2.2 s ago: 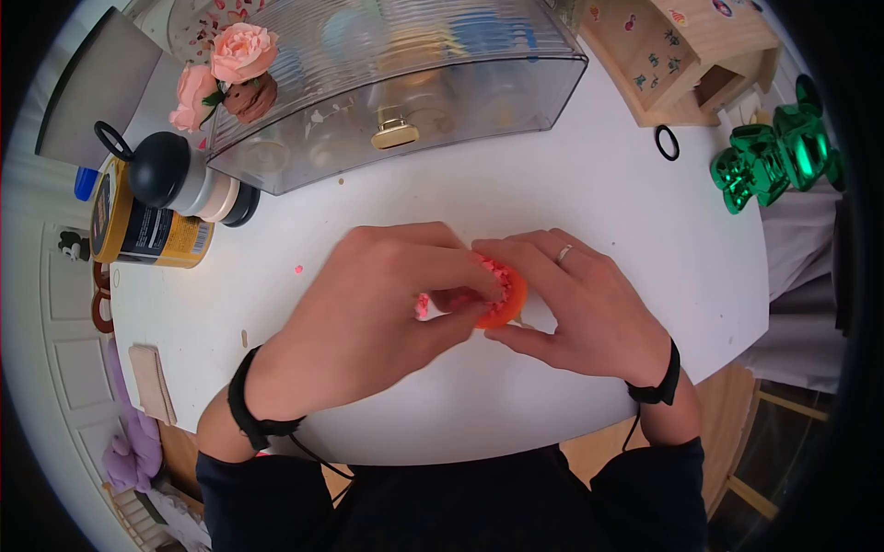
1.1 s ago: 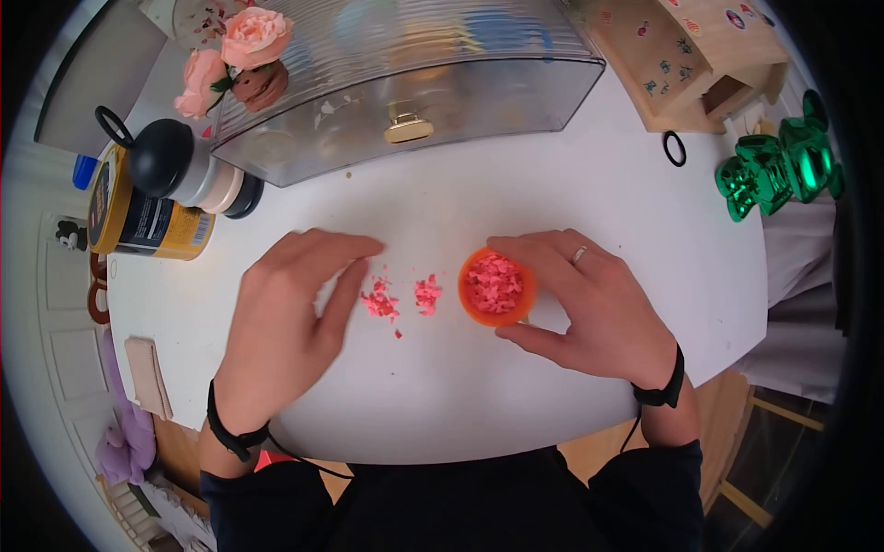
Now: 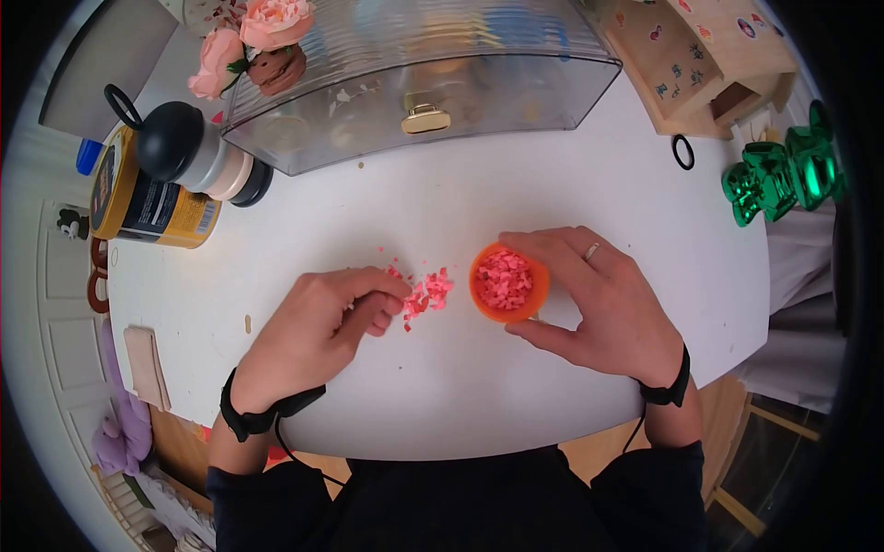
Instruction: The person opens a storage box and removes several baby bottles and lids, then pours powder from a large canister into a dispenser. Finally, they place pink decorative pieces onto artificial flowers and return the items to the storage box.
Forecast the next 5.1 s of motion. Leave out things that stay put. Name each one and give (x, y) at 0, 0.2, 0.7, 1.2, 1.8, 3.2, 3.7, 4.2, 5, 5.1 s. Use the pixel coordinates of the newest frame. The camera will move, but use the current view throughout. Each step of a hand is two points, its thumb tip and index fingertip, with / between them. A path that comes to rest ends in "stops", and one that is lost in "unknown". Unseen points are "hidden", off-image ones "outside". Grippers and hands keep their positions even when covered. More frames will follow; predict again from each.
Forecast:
orange cup of pink pebbles: (507, 283) (508, 284) (508, 284) (507, 284) (510, 283) (509, 286) (520, 299) (509, 284) stops
loose pink pebbles: (421, 294) (420, 292) (420, 292) (420, 292) (438, 293) (414, 304) (521, 294) (465, 303) (397, 312) (398, 311)
left hand: (373, 300)/(402, 299) (332, 248)/(357, 246) (360, 235)/(383, 237) (380, 228)/(396, 232) (416, 278)/(452, 274) (395, 307)/(413, 289) (500, 291)/(526, 279) (460, 263)/(472, 253) (359, 282)/(399, 268) (356, 291)/(393, 282)

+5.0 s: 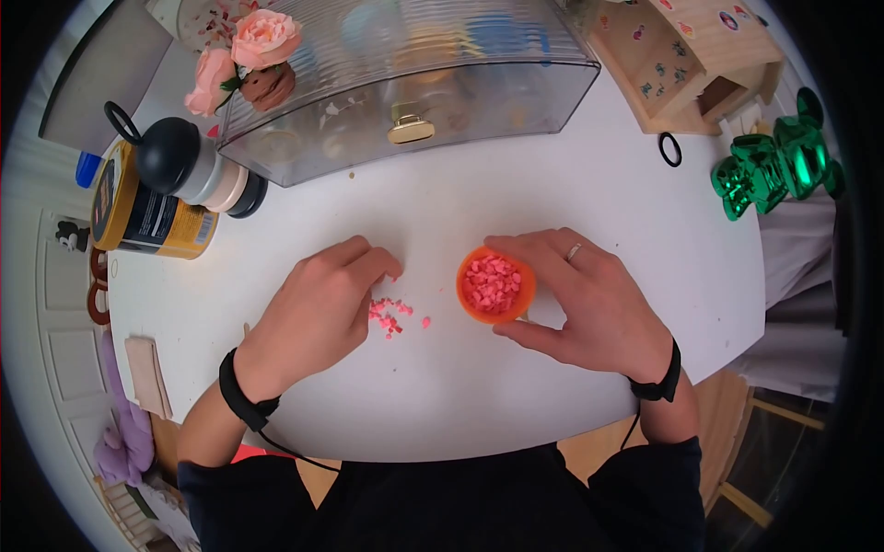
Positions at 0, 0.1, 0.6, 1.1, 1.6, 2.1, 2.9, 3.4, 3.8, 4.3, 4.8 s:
loose pink pebbles: (389, 316) (390, 315) (390, 320) (400, 328) stops
left hand: (352, 288)/(390, 274) (349, 297)/(385, 287) (347, 308)/(380, 304) (356, 316)/(383, 311) (349, 299)/(375, 296) (354, 292)/(384, 289) (338, 330)/(386, 301) (328, 353)/(377, 315) (362, 347)/(383, 320) (417, 335)/(411, 294) (389, 344)/(399, 307)

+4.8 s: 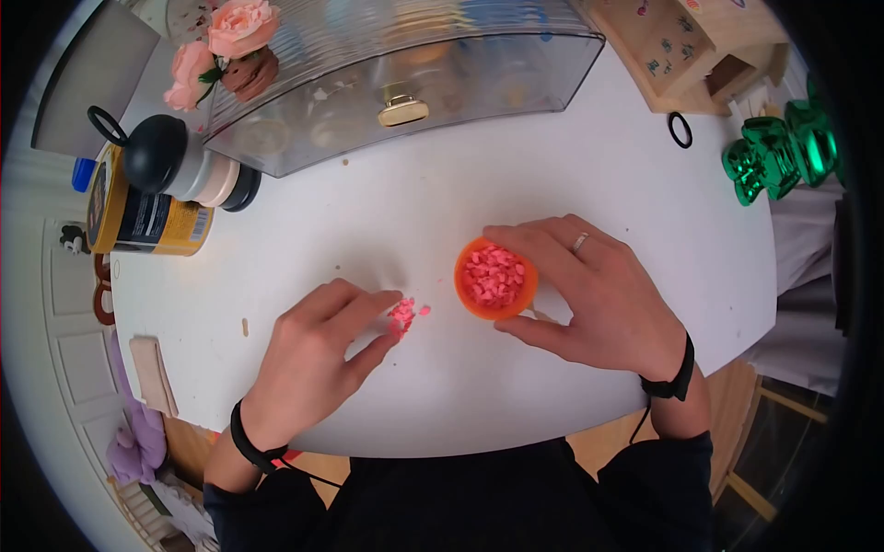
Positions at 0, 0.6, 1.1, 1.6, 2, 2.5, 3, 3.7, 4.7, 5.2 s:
orange cup of pink pebbles: (496, 279) (495, 278) (496, 280) (500, 293) (484, 290) (481, 293) (482, 291) (447, 273) (478, 269) (483, 262)
loose pink pebbles: (403, 315) (416, 313) (406, 316) (497, 273) (411, 320) (411, 320) (413, 321) (428, 329) (414, 332) (415, 322)
left hand: (387, 338)/(396, 299) (396, 324)/(407, 308) (381, 324)/(397, 310) (466, 282)/(488, 274) (422, 306)/(435, 291) (407, 284)/(411, 271) (397, 331)/(399, 308) (414, 329)/(418, 318) (381, 323)/(384, 298) (399, 324)/(412, 306)
right hand: (511, 317)/(493, 236) (511, 315)/(495, 236) (511, 317)/(495, 239) (504, 317)/(490, 243) (494, 324)/(477, 247) (491, 328)/(481, 253) (487, 324)/(481, 247) (449, 306)/(450, 231) (480, 303)/(487, 226) (483, 297)/(492, 219)

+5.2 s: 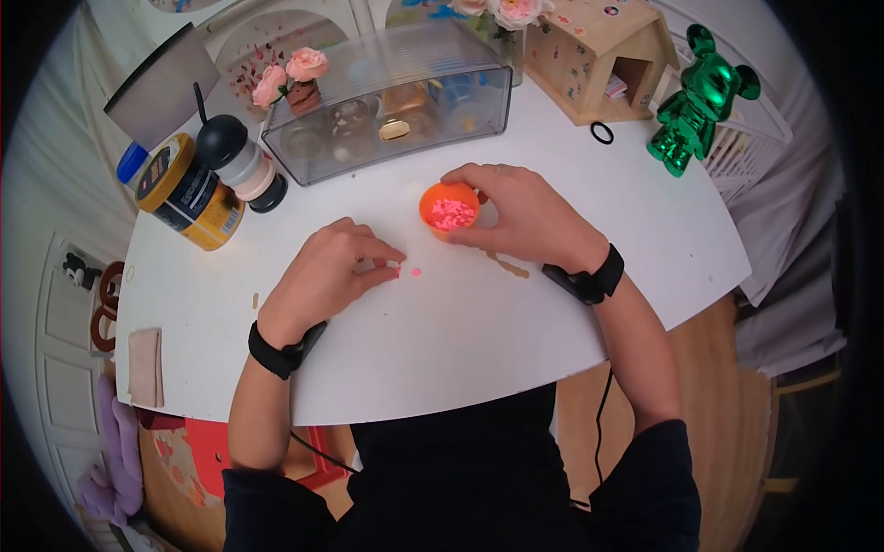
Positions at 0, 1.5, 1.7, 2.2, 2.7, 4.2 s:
loose pink pebbles: (402, 269) (430, 221) (429, 219) (408, 275) (408, 275) hidden
left hand: (389, 276)/(400, 259) (414, 226)/(417, 219) (412, 222)/(410, 215) (387, 266)/(383, 263) (379, 278)/(381, 274) (404, 274)/(405, 270)
right hand: (451, 233)/(452, 184) (431, 247)/(431, 199) (435, 247)/(434, 198) (452, 225)/(458, 179) (449, 228)/(455, 183) (445, 237)/(451, 190)

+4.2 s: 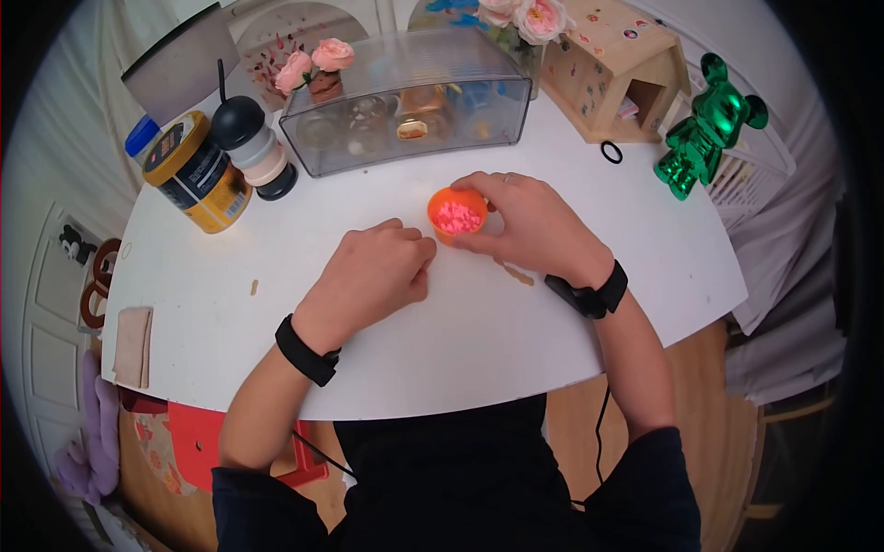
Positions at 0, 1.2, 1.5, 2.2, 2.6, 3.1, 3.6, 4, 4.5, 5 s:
orange cup of pink pebbles: (456, 215) (482, 204) (510, 194) (401, 244) (302, 258) (226, 237) (236, 237) (222, 244) (216, 246) (210, 249)
small brown pot with two pink roses: (318, 70) (318, 70) (318, 70) (318, 70) (318, 70) (318, 70) (318, 70) (311, 58) (238, 216) (231, 218)
left hand: (411, 272)/(412, 268) (318, 209)/(306, 224) (302, 243)/(298, 239) (331, 287)/(323, 236) (314, 286)/(299, 218) (247, 250)/(215, 222) (258, 254)/(224, 216) (238, 261)/(207, 233) (231, 266)/(202, 239) (229, 268)/(196, 240)
right hand: (455, 238)/(464, 192) (482, 226)/(489, 179) (510, 216)/(517, 178) (414, 268)/(403, 221) (324, 276)/(320, 226) (412, 151)/(412, 121) (332, 70)/(337, 25) (307, 76)/(324, 47) (247, 223)/(248, 198) (244, 236)/(239, 198)

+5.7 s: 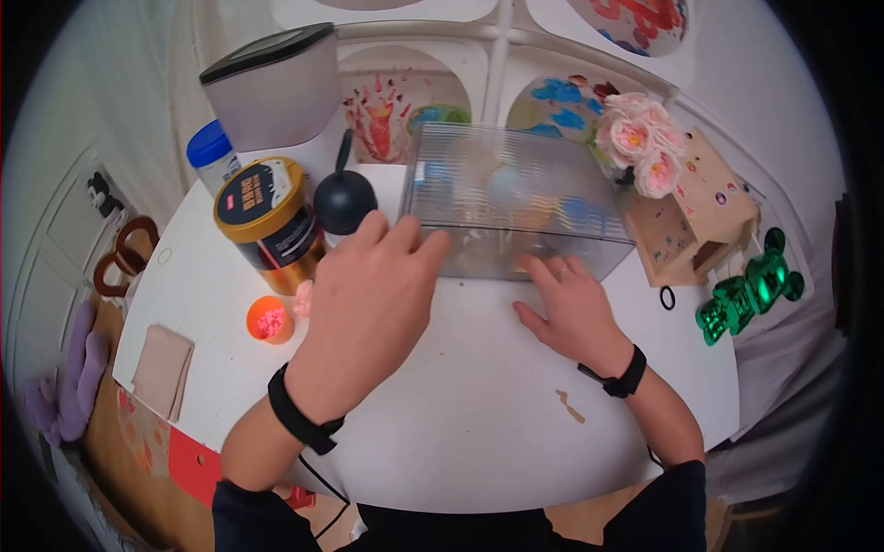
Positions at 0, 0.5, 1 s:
left hand: (422, 267)/(429, 251) (516, 224)/(516, 220) (503, 224)/(507, 220)
right hand: (524, 306)/(523, 264) (525, 279)/(517, 262) (526, 283)/(518, 267)

